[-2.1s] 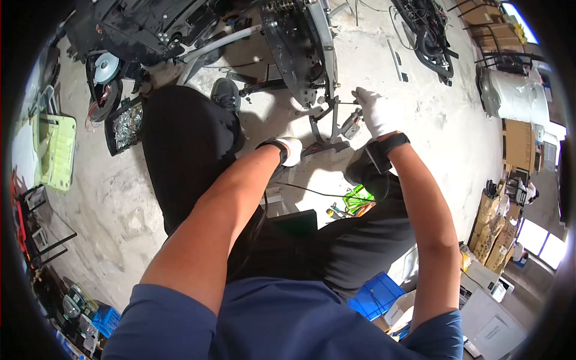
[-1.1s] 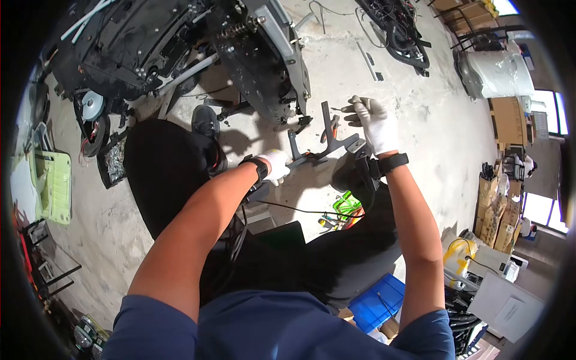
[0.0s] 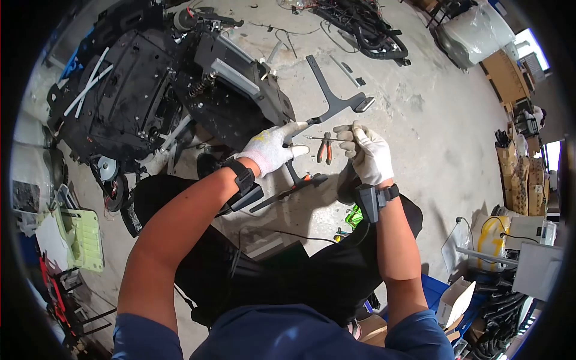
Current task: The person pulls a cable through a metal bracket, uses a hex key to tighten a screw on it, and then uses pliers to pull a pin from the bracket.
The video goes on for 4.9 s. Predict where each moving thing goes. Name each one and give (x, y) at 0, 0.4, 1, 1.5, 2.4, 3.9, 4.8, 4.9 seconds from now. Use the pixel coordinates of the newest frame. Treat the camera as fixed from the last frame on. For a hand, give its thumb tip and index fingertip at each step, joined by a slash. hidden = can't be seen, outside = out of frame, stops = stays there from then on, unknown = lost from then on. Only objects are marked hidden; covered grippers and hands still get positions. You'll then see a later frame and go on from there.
dark grey Y-shaped metal bracket: (336, 105) (347, 106) (354, 84) (357, 89) (350, 96) (393, 117) (380, 109) (377, 101)
long metal hex key: (331, 139) (325, 145) (324, 136) (322, 131) (308, 137) (395, 130) (382, 124) (381, 117)
left hand: (303, 150)/(301, 126) (305, 148)/(305, 142) (305, 138)/(304, 133) (298, 131)/(298, 127) (287, 139)/(288, 133) (109, 168)/(109, 163) (109, 197)/(108, 192) (100, 183)/(102, 176)
right hand: (361, 126)/(346, 127) (353, 129)/(339, 133) (360, 123)/(342, 124) (359, 115)/(342, 114) (334, 127)/(329, 141) (370, 125)/(362, 108) (358, 123)/(346, 108) (353, 109)/(334, 101)

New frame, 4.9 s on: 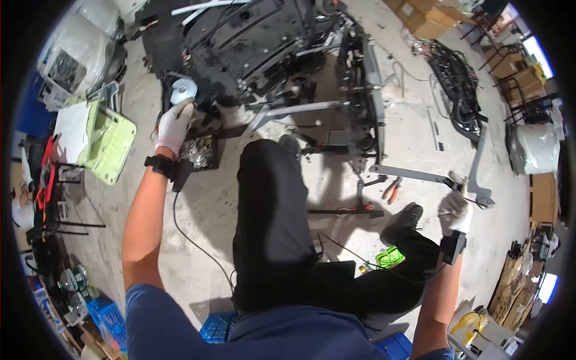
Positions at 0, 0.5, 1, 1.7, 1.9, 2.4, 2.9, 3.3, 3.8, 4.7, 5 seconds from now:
dark grey Y-shaped metal bracket: (472, 187) (451, 132) (305, 104) (223, 140) (236, 141) (260, 114) (234, 131) (234, 131) hidden hidden hidden
long metal hex key: (475, 203) (461, 171) (408, 168) (437, 176) (439, 174) (457, 201) (448, 190) (469, 193) (469, 208) (460, 204) (459, 209)
left hand: (191, 107)/(194, 101) (334, 160)/(339, 141) (217, 183)/(217, 181) (190, 191)/(187, 198) (202, 181)/(200, 185) (246, 125)/(241, 126) (223, 135)/(217, 133) (245, 78)/(245, 70) (424, 126)/(422, 118) (385, 182)/(375, 176) (393, 201)/(380, 196)
right hand: (462, 187)/(453, 174) (451, 134)/(420, 130) (404, 139)/(373, 149) (431, 152)/(431, 175) (433, 151)/(431, 171) (452, 179)/(440, 182) (452, 183)/(433, 183) (474, 191)/(457, 183) (476, 208)/(462, 201) (467, 208)/(455, 203) (467, 211)/(456, 206)

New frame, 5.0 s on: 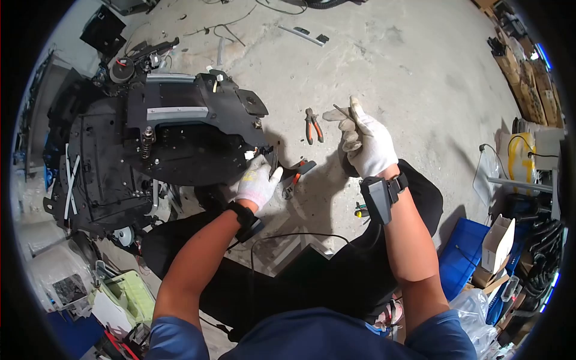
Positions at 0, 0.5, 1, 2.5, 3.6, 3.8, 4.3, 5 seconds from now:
dark grey Y-shaped metal bracket: (287, 173) (294, 185) (307, 166) (271, 119) (259, 107) (260, 107) (257, 114) (213, 137)
long metal hex key: (344, 112) (340, 139) (343, 134) (403, 107) (356, 95) (356, 95) (357, 95) (364, 98)
left hand: (280, 170)/(269, 176) (258, 204)/(249, 206) (215, 207)/(222, 216) (198, 152)/(215, 163) (203, 154)/(221, 142) (204, 153)/(221, 142) (182, 152)/(211, 144) (161, 168)/(174, 203)
right hand: (360, 100)/(336, 112) (347, 120)/(337, 133) (352, 124)/(338, 136) (435, 97)/(400, 95) (385, 100)/(364, 106) (385, 100)/(363, 105) (389, 98)/(366, 102) (399, 101)/(376, 103)

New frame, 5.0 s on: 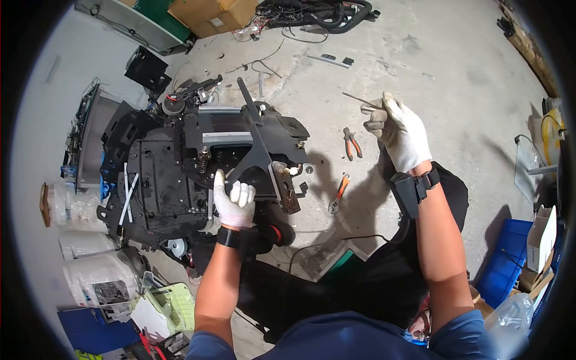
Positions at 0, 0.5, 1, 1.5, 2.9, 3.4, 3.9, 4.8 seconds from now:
dark grey Y-shaped metal bracket: (258, 153) (252, 156) (262, 153) (282, 141) (269, 158) (271, 160) (269, 159) (275, 158)
long metal hex key: (363, 101) (351, 110) (346, 122) (352, 115) (313, 157) (308, 169) (324, 157) (319, 165)
left hand: (215, 173)/(225, 199) (214, 175)/(223, 199) (218, 173)/(229, 201) (236, 167)/(254, 165) (229, 172)/(239, 173) (229, 170)/(235, 193) (230, 170)/(236, 191) (232, 169)/(244, 180)
right hand: (390, 96)/(374, 103) (379, 102)/(365, 109) (372, 105)/(358, 117) (373, 105)/(362, 115) (341, 147)/(337, 146) (337, 155)/(332, 155) (350, 130)/(360, 150) (340, 144)/(343, 152)

